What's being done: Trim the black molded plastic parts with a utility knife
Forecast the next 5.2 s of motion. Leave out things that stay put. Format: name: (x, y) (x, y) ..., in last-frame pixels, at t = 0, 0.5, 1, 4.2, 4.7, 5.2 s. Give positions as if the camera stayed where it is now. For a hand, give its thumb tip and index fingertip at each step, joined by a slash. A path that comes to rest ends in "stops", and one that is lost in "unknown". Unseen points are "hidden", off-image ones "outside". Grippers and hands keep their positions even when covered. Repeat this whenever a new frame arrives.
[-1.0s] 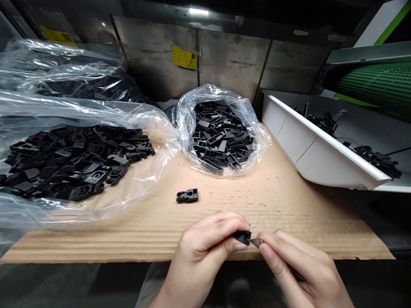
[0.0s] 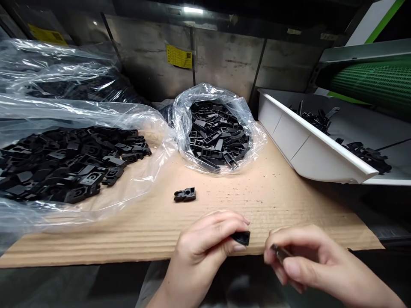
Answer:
metal utility knife: (281, 253) (259, 241) (257, 235) (252, 228) (253, 235) (260, 231)
black plastic buckle clip: (240, 238) (238, 230) (239, 230) hidden hidden hidden
black plastic buckle clip: (185, 195) (185, 195) (185, 195) (233, 227) (235, 230) (232, 225)
left hand: (238, 239)/(256, 231) (239, 233)/(253, 230) (240, 235)/(253, 231) (230, 232)/(248, 219) (228, 231)/(245, 219) (230, 228)/(244, 224)
right hand: (275, 255)/(267, 266) (263, 247)/(246, 235) (263, 244)/(252, 238) (253, 236)/(241, 238) (253, 242)/(249, 257) (265, 251)/(251, 226)

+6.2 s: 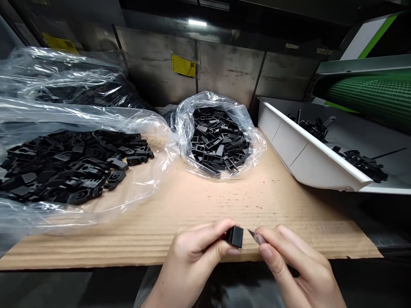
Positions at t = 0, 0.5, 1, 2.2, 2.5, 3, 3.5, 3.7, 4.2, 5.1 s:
metal utility knife: (261, 240) (268, 226) (254, 237) (250, 245) (248, 241) (257, 230) (252, 244) (255, 251) (261, 253) (253, 247)
black plastic buckle clip: (234, 236) (228, 233) (229, 230) (230, 233) (230, 236) (233, 243) (237, 250) (239, 254) (233, 242) (232, 241)
left hand: (233, 243)/(248, 236) (231, 241)/(233, 226) (232, 234)/(242, 227) (234, 236)/(243, 233) (234, 238)/(243, 242) (235, 246)/(245, 249) (228, 248)/(245, 241) (231, 252)/(248, 247) (233, 247)/(243, 237) (236, 244)/(247, 241)
right hand: (263, 247)/(252, 241) (264, 232)/(251, 229) (257, 244)/(250, 245) (254, 253)/(238, 236) (257, 249)/(242, 246) (263, 243)/(253, 233) (256, 245)/(257, 266) (251, 245)/(258, 273) (262, 255)/(252, 249) (252, 248)/(250, 266)

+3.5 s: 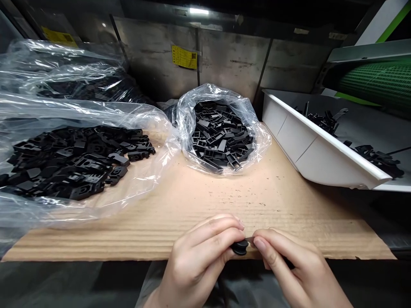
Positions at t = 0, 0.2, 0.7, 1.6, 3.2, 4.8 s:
metal utility knife: (254, 241) (258, 249) (264, 251) (256, 245) (275, 257) outside
black plastic buckle clip: (239, 247) (240, 252) (234, 240) (234, 239) (235, 240) hidden
left hand: (229, 245)/(247, 239) (232, 250)/(250, 245) (234, 244)/(245, 235) (237, 242)/(249, 239) (243, 251)/(250, 244) unknown
right hand: (259, 243)/(259, 265) (253, 242)/(261, 271) (265, 254)/(254, 248) (255, 247)/(252, 265) (254, 234)/(255, 252) outside

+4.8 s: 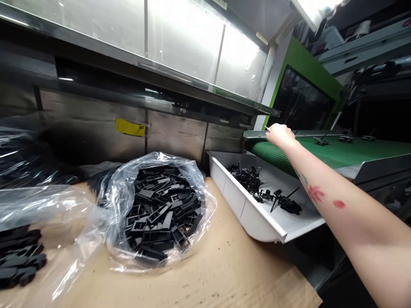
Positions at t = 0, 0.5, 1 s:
metal utility knife: (270, 129) (299, 141) (197, 284)
black plastic sprue runner: hidden (279, 128) outside
right hand: (261, 128)/(262, 126) (279, 118)/(273, 121) (190, 289)/(170, 307)

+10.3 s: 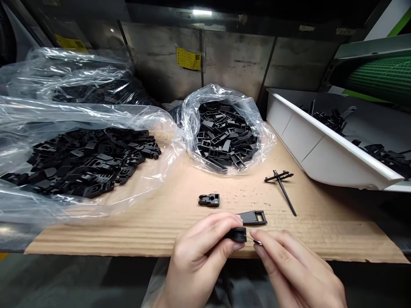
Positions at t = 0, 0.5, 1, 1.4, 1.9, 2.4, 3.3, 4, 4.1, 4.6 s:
metal utility knife: (258, 243) (256, 242) (258, 241) (255, 249) (259, 242) (260, 247) hidden (271, 263) (271, 264) (268, 244)
left hand: (235, 237)/(248, 227) (232, 236)/(248, 225) (226, 234)/(244, 228) (226, 236)/(246, 229) (235, 240)/(247, 229) (232, 237)/(246, 227) (231, 234)/(246, 226) (230, 241)/(247, 234) (230, 243)/(247, 236) (227, 239)/(244, 225)
right hand: (261, 253)/(248, 240) (266, 249)/(249, 238) (259, 253)/(248, 245) (250, 252)/(246, 268) (264, 251)/(249, 238) (264, 255)/(250, 241) unknown

